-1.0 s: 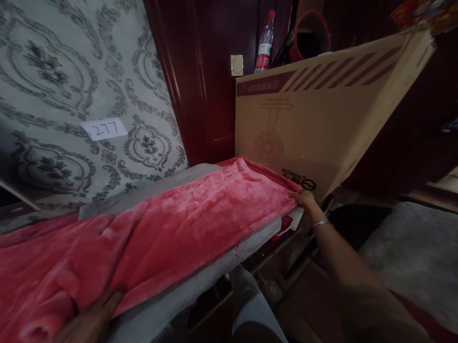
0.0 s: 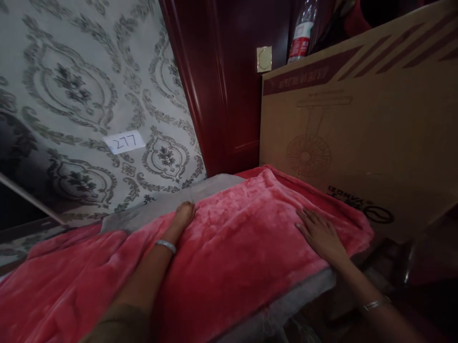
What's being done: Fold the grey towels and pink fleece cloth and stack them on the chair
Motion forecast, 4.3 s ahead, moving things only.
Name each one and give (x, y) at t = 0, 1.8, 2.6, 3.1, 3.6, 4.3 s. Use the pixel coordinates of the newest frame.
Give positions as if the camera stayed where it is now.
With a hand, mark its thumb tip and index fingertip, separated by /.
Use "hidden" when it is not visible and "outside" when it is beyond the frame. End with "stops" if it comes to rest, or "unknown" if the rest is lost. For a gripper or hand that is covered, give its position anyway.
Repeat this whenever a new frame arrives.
pink fleece cloth: (197, 262) (244, 229) (237, 231) (241, 230) (232, 238) (204, 258)
left hand: (196, 207)/(195, 211) (258, 171)/(256, 175) (246, 176)/(244, 180) (250, 174)/(248, 177) (258, 187)/(259, 176) (254, 286)/(254, 257)

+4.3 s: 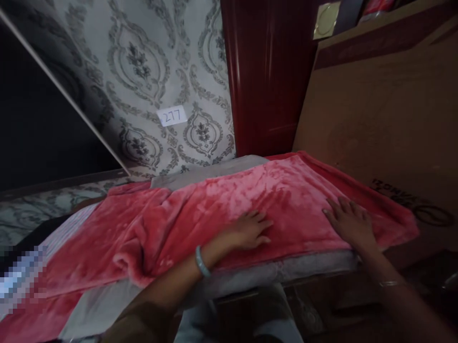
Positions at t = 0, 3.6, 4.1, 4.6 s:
pink fleece cloth: (229, 217) hidden (210, 246) (166, 255)
right hand: (326, 211)/(328, 201) (250, 221)/(250, 219) (187, 205)/(185, 202) (132, 215)/(134, 215)

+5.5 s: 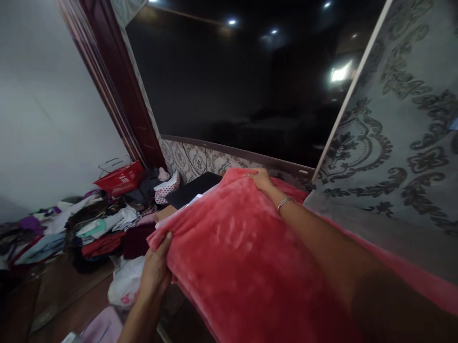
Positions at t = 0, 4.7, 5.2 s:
pink fleece cloth: (286, 276) (400, 342) outside
left hand: (176, 235)/(175, 230) (178, 240)/(175, 243) unknown

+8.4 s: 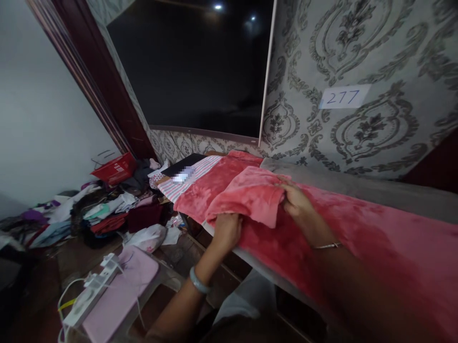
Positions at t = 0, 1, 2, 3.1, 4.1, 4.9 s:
pink fleece cloth: (333, 233) (332, 243) (357, 251) (365, 256) (355, 250) (372, 265)
left hand: (238, 223)/(241, 220) (224, 231)/(225, 230) (230, 227)/(229, 216) (275, 278)/(280, 294) (221, 232)/(221, 238) (302, 184)/(299, 185)
right hand: (272, 188)/(275, 178) (283, 219)/(282, 201) (301, 193)/(304, 179) (300, 239)/(308, 211) (289, 283)/(284, 278) (280, 272)/(270, 239)

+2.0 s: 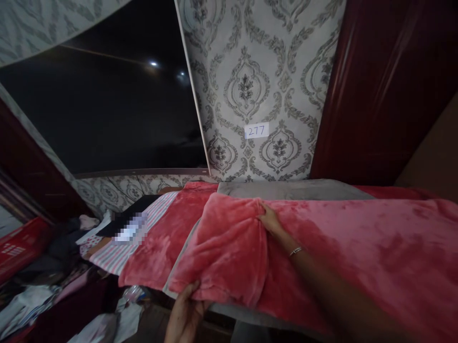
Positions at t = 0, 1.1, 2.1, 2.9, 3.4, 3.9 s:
pink fleece cloth: (308, 252) (313, 255) (305, 255) (322, 260) (322, 257) (317, 263)
left hand: (200, 280)/(197, 265) (254, 330)/outside (189, 295)/(191, 303) (256, 202)/(254, 204) (258, 200)/(259, 200) (252, 199)/(250, 202)
right hand: (256, 212)/(255, 199) (268, 260)/(266, 228) (271, 324)/(265, 319) (261, 312)/(243, 275) (254, 307)/(248, 265) (270, 287)/(263, 258)

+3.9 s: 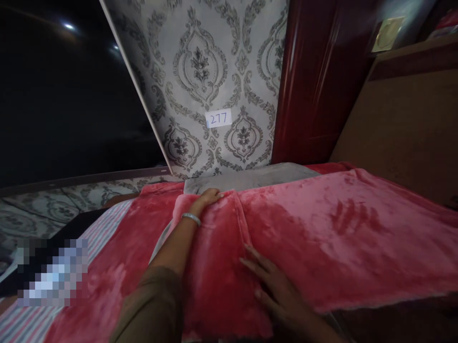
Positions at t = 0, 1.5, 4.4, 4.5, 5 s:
pink fleece cloth: (290, 248) (288, 247) (275, 223) (281, 224) (266, 247)
right hand: (253, 293)/(242, 262) (254, 286)/(242, 271) (448, 192)/(452, 198) (418, 190)/(420, 194) (351, 283)/(323, 256)

